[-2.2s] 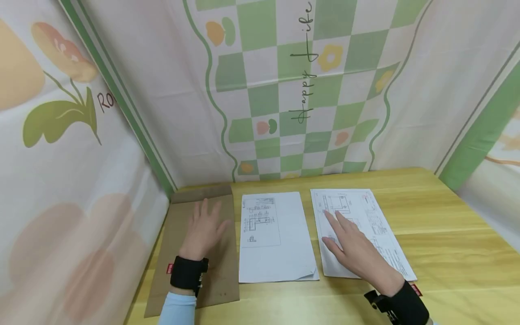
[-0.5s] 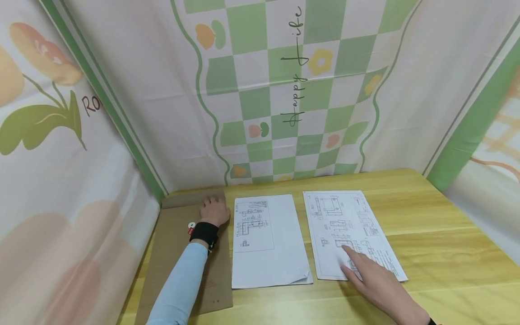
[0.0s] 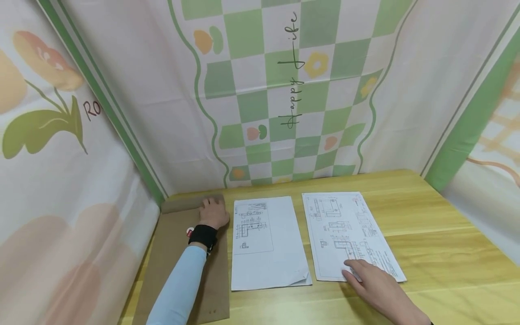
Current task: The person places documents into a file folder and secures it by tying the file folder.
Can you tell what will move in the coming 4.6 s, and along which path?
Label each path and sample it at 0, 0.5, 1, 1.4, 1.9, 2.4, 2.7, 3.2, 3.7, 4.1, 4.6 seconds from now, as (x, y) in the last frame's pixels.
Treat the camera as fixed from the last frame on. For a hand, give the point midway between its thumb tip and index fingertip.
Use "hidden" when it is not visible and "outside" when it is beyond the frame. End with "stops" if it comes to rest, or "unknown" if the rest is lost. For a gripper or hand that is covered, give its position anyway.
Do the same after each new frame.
brown paper file folder: (187, 255) (181, 270) (184, 276) (192, 273) (209, 263) (232, 269) (239, 273) (246, 275) (247, 269) (250, 258) (251, 247)
left hand: (230, 207) (231, 219) (240, 225) (253, 223) (285, 234) (314, 270) (325, 285) (331, 298) (328, 284) (324, 276) (324, 272)
right hand: (352, 272) (349, 273) (348, 270) (340, 263) (326, 242) (311, 211) (304, 213) (312, 236) (314, 241) (316, 233) (318, 231)

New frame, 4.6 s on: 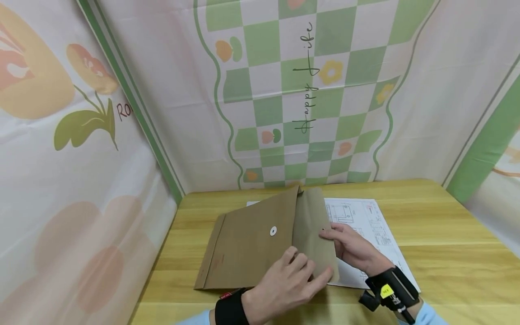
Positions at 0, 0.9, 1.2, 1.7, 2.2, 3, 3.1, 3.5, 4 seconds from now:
brown paper file folder: (260, 243) (258, 242) (252, 244) (249, 245) (246, 246) stops
white document with dense technical drawings: (361, 240) (361, 240) (361, 240) (361, 240) (361, 240) (360, 243) (360, 243) (360, 248) (362, 253)
left hand: (330, 272) (324, 271) (318, 269) (314, 267) (312, 266) (307, 262) stops
right hand: (327, 233) (326, 229) (337, 214) (348, 195) (355, 184) (362, 203) (362, 204) (368, 210) (383, 219)

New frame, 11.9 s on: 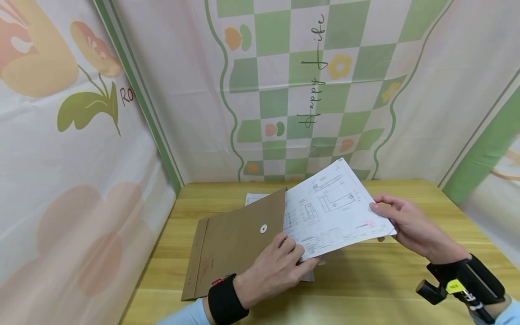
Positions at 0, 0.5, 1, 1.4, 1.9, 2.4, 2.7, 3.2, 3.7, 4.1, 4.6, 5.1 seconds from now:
white document with dense technical drawings: (317, 213) (312, 217) (308, 217) (307, 214) (308, 218) (304, 219) (301, 221) (299, 222) (297, 225) (295, 225) (289, 234) (275, 216)
left hand: (323, 260) (322, 258) (321, 257) (320, 260) (327, 266) (324, 264) (325, 265) (322, 264) (323, 265) (324, 267) (322, 272) (306, 248)
right hand: (381, 209) (365, 214) (351, 219) (347, 216) (337, 221) (326, 224) (320, 228) (322, 231) (316, 237) (310, 239) (301, 239) (320, 196)

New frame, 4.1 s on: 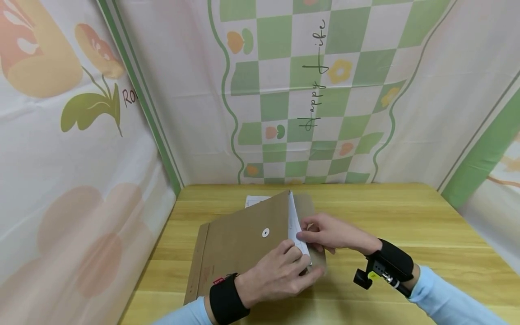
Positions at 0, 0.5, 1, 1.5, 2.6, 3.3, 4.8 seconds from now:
brown paper file folder: (249, 251) (247, 253) (237, 245) (227, 231) (216, 217) (217, 219) (219, 222)
white document with dense technical drawings: (295, 227) (289, 236) (276, 218) (259, 199) (240, 189) (242, 188) (244, 191)
white document with one small technical drawing: (255, 200) (255, 200) (255, 200) (255, 200) (255, 200) (255, 200) (296, 249)
left hand: (324, 270) (323, 274) (306, 251) (288, 226) (269, 211) (270, 211) (272, 214)
right hand: (310, 241) (301, 241) (320, 199) (325, 191) (298, 207) (304, 263) (360, 269)

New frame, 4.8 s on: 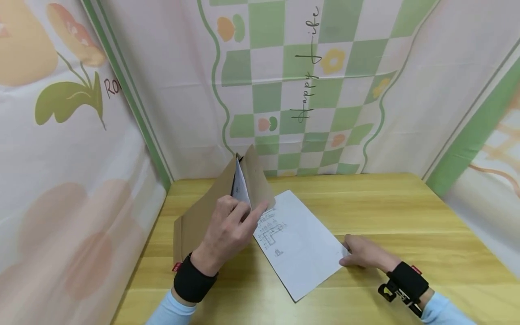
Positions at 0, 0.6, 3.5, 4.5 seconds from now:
brown paper file folder: (214, 218) (214, 218) (247, 253) (250, 257)
white document with dense technical drawings: (240, 185) (241, 186) (293, 241) hidden
white document with one small technical drawing: (292, 242) (304, 236) (403, 237) hidden
left hand: (268, 207) (270, 209) (323, 287) (332, 297)
right hand: (353, 259) (363, 242) (425, 198) unknown

